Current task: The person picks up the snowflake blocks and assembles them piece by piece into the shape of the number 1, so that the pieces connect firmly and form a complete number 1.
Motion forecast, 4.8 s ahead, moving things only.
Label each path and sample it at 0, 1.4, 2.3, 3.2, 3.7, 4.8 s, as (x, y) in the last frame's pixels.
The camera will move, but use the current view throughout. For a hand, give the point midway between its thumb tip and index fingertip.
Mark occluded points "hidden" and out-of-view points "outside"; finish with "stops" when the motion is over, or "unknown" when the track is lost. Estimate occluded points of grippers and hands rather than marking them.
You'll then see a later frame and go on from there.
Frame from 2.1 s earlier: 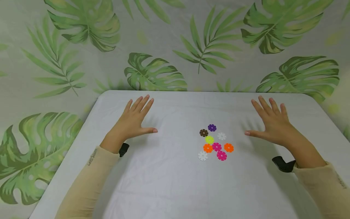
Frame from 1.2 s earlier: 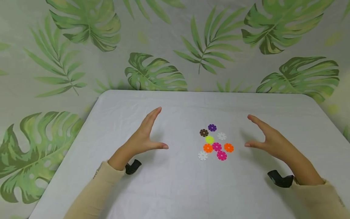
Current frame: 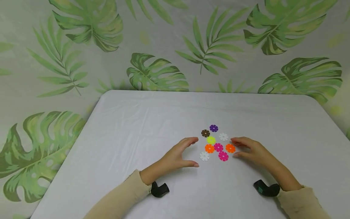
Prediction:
white snowflake block: (205, 156) (204, 155) (197, 133) (199, 123) (199, 124) (198, 126)
orange snowflake block: (231, 148) (231, 148) (229, 127) (210, 120) (209, 122) (206, 124)
left hand: (200, 151) (207, 153) (200, 131) (200, 122) (200, 124) (201, 125)
right hand: (234, 147) (231, 147) (231, 127) (214, 122) (212, 124) (211, 123)

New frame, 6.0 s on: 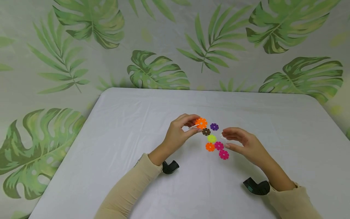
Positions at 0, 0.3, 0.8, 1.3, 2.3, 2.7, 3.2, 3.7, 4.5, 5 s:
orange snowflake block: (201, 123) (201, 123) (201, 123) (201, 123) (201, 125) (202, 125) (202, 125) (203, 127) (202, 125) (197, 129)
pink snowflake block: (224, 155) (224, 155) (224, 155) (226, 154) (223, 126) (215, 123) (211, 121) (210, 125) (211, 123) (205, 127)
right hand: (226, 138) (230, 147) (227, 153) (227, 154) (228, 127) (221, 123) (214, 123) (214, 126) (215, 124) (211, 126)

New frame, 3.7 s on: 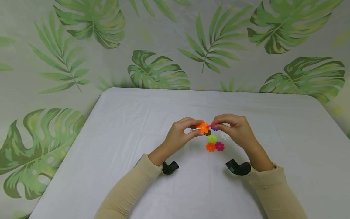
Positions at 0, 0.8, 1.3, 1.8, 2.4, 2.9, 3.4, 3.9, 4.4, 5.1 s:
white snowflake block: (195, 130) (193, 126) (189, 130) stops
orange snowflake block: (203, 128) (203, 125) (197, 129) (195, 130) stops
pink snowflake block: (211, 125) (211, 123) (206, 128) (203, 127) stops
white snowflake block: (225, 136) (225, 136) (225, 136) (225, 136) (225, 136) (225, 136) (225, 136) (225, 136) (226, 132) (225, 121)
right hand: (215, 126) (216, 124) (211, 126) (210, 126) (223, 121) (227, 129) (227, 133) (227, 134) (229, 130) (229, 120)

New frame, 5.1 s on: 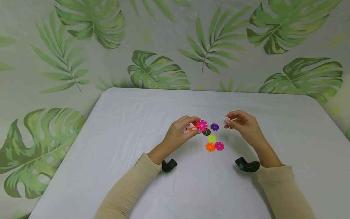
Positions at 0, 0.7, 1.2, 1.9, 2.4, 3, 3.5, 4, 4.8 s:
orange snowflake block: (194, 128) (194, 128) (194, 129) (194, 130) (193, 127) (190, 129) (188, 130) stops
pink snowflake block: (202, 125) (202, 126) (201, 126) (202, 128) (201, 126) (198, 127) (195, 128) stops
white snowflake block: (225, 120) (214, 122) (211, 123) (210, 126) (210, 123) (205, 125) (203, 126) stops
right hand: (229, 120) (217, 124) (215, 124) (213, 127) (216, 124) (212, 126) (212, 122) (221, 117) (218, 124)

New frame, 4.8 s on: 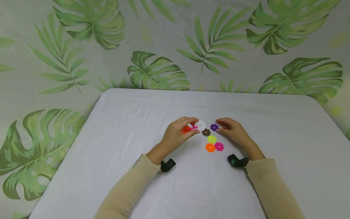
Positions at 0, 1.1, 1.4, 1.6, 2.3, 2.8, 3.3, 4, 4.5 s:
pink snowflake block: (194, 128) (194, 128) (194, 128) (194, 128) (194, 128) (194, 130) (193, 128) (191, 128) (187, 132)
white snowflake block: (201, 125) (200, 126) (200, 126) (201, 126) (201, 126) (201, 128) (200, 127) (199, 127) (193, 130)
purple snowflake block: (214, 127) (217, 120) (214, 119) (211, 121) (209, 124) (209, 127) (208, 125) (207, 127) (202, 129)
right hand: (218, 125) (218, 120) (216, 119) (215, 122) (213, 126) (212, 127) (212, 125) (210, 127) (207, 129)

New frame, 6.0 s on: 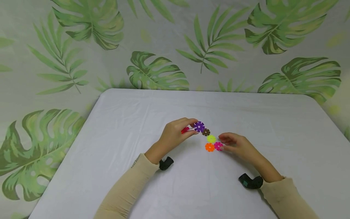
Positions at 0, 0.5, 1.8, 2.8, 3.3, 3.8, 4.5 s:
pink snowflake block: (218, 146) (219, 145) (212, 124) (209, 127) stops
right hand: (221, 142) (220, 145) (215, 126) (211, 128) (212, 130) (210, 130) (212, 127)

